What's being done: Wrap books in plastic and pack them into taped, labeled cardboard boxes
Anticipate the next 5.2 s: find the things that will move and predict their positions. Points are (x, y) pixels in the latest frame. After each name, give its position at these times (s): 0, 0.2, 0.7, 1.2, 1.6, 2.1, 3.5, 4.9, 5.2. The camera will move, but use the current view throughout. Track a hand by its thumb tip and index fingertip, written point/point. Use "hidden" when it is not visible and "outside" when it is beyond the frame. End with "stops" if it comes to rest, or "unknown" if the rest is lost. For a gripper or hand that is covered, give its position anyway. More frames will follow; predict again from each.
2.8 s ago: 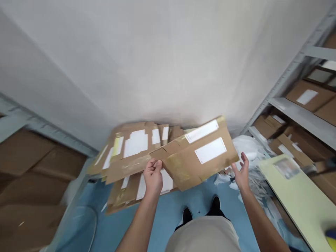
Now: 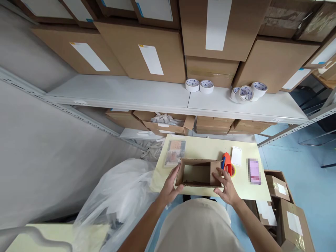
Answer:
small brown cardboard box: (198, 173) (200, 174) (199, 172) (202, 171) (201, 172) (202, 172) (200, 163) (205, 179) (205, 179)
orange and blue tape dispenser: (227, 164) (227, 164) (227, 164) (227, 164) (227, 164) (227, 164) (227, 164) (217, 168) (223, 169)
left hand: (182, 184)/(181, 164) (184, 189)/(185, 167) (182, 185)/(179, 168) (186, 185)/(186, 170) (183, 178)/(187, 172) (183, 171)/(178, 163) (200, 171)/(193, 156) (206, 160)/(205, 162) (189, 160)/(187, 164)
right hand: (213, 190)/(212, 174) (212, 192)/(212, 174) (212, 188)/(211, 174) (214, 189)/(211, 177) (215, 182)/(216, 169) (216, 173)/(225, 156) (220, 173)/(223, 163) (217, 162)/(217, 166) (220, 164)/(222, 167)

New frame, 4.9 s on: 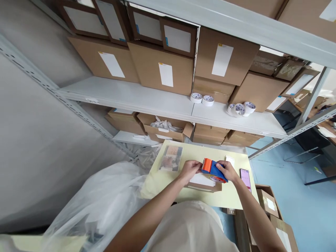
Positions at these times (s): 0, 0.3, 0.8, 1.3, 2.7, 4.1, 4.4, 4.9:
small brown cardboard box: (203, 181) (203, 181) (204, 178) (205, 178) (200, 176) (198, 178) (199, 179) (193, 179)
orange and blue tape dispenser: (214, 170) (219, 170) (217, 172) (217, 172) (237, 177) (239, 170) (240, 172) (234, 170)
left hand: (204, 162)/(203, 165) (188, 163)/(185, 167) (184, 172)/(181, 168) (198, 194)/(196, 161) (210, 191)/(215, 175) (216, 190)/(219, 180) (216, 190)/(218, 183) (207, 188)/(208, 179)
right hand: (215, 163)/(214, 169) (217, 166)/(218, 170) (216, 168)/(218, 171) (217, 168)/(219, 173) (231, 179)/(234, 180) (221, 174)/(220, 176) (220, 176)/(219, 176) (229, 176)/(229, 173)

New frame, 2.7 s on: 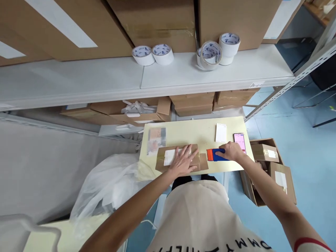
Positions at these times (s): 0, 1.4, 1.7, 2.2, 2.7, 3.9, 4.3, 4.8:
small brown cardboard box: (180, 158) (180, 159) (181, 159) (173, 163) (173, 164) (178, 165) (183, 162) (181, 168)
orange and blue tape dispenser: (218, 154) (219, 148) (221, 149) (216, 146) (221, 154) (217, 163) stops
left hand: (196, 168)/(199, 151) (201, 166)/(205, 154) (202, 165)/(205, 157) (193, 165)/(193, 156) (192, 165)/(187, 150) (162, 156)/(167, 151) (169, 187)/(165, 165) (164, 164)/(162, 157)
right hand: (216, 153)/(221, 151) (205, 150)/(205, 151) (204, 152)/(204, 151) (216, 149)/(216, 144) (209, 164)/(211, 151) (196, 160)/(193, 161) (196, 181)/(205, 164) (201, 165)/(204, 156)

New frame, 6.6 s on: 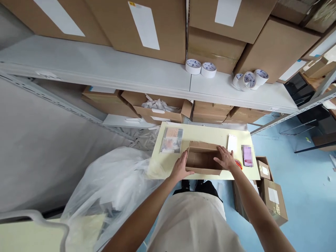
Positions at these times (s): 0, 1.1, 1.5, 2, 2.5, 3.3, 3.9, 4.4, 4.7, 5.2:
small brown cardboard box: (204, 158) (213, 158) (210, 158) (204, 159) (203, 158) (204, 159) (204, 158) (202, 154) stops
plastic-wrapped book: (172, 140) (173, 140) (164, 141) (213, 151) (221, 163) (229, 161) (229, 161) (229, 161) (229, 161) hidden
left hand: (193, 173)/(187, 150) (172, 149)/(166, 145) (156, 151)/(157, 146) (187, 152)/(191, 146) (196, 159)/(202, 155) (192, 170)/(186, 156) (197, 171)/(190, 152) (189, 155)/(183, 151) (187, 154)/(183, 153) (198, 161)/(198, 150)
right hand: (215, 156)/(218, 146) (189, 171)/(189, 158) (187, 172)/(186, 157) (215, 167)/(225, 151) (215, 168)/(222, 152) (223, 162)/(218, 153) (221, 173)/(217, 157) (218, 154)/(219, 143) (216, 149)/(213, 142) (214, 159)/(212, 148)

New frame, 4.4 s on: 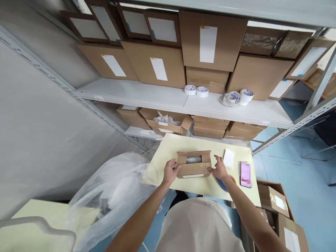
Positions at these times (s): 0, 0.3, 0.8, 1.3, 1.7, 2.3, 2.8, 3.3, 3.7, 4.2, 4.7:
small brown cardboard box: (194, 165) (194, 165) (193, 166) (193, 167) (193, 168) (189, 170) (189, 171) (187, 171) (186, 171) (190, 170) hidden
orange and blue tape dispenser: (225, 183) (225, 183) (225, 183) (224, 179) (222, 163) (199, 166) (199, 170) (199, 169) (206, 170) (202, 170) (201, 170)
left hand: (180, 164)/(176, 160) (179, 163)/(177, 162) (187, 171)/(189, 160) (188, 176)/(191, 162) (188, 177)/(191, 163) (187, 160)/(192, 160) (193, 162)/(192, 165) (187, 160)/(190, 164) (180, 158)/(180, 161) (175, 162)/(177, 161) unknown
right hand: (209, 167)/(212, 155) (206, 160)/(206, 154) (204, 171)/(204, 159) (221, 182)/(223, 181) (222, 168)/(223, 171) (202, 158)/(209, 167) (202, 163)/(210, 170) (202, 163)/(210, 171) (205, 164)/(213, 173) stops

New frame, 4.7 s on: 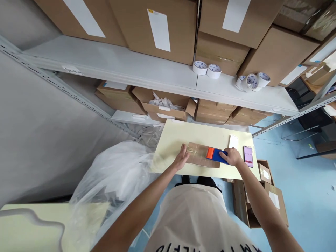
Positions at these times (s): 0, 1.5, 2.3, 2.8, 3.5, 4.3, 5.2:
small brown cardboard box: hidden (197, 154) (197, 152) (198, 156) (195, 156) (194, 156) (191, 151)
orange and blue tape dispenser: (218, 155) (227, 153) (231, 152) (231, 149) (235, 165) (233, 167) (232, 166)
right hand: (220, 151)/(225, 158) (224, 152)/(228, 157) (220, 153)/(218, 151) (215, 152)/(214, 149) (231, 169)/(231, 164) (205, 162)/(207, 153) (229, 172)/(230, 165)

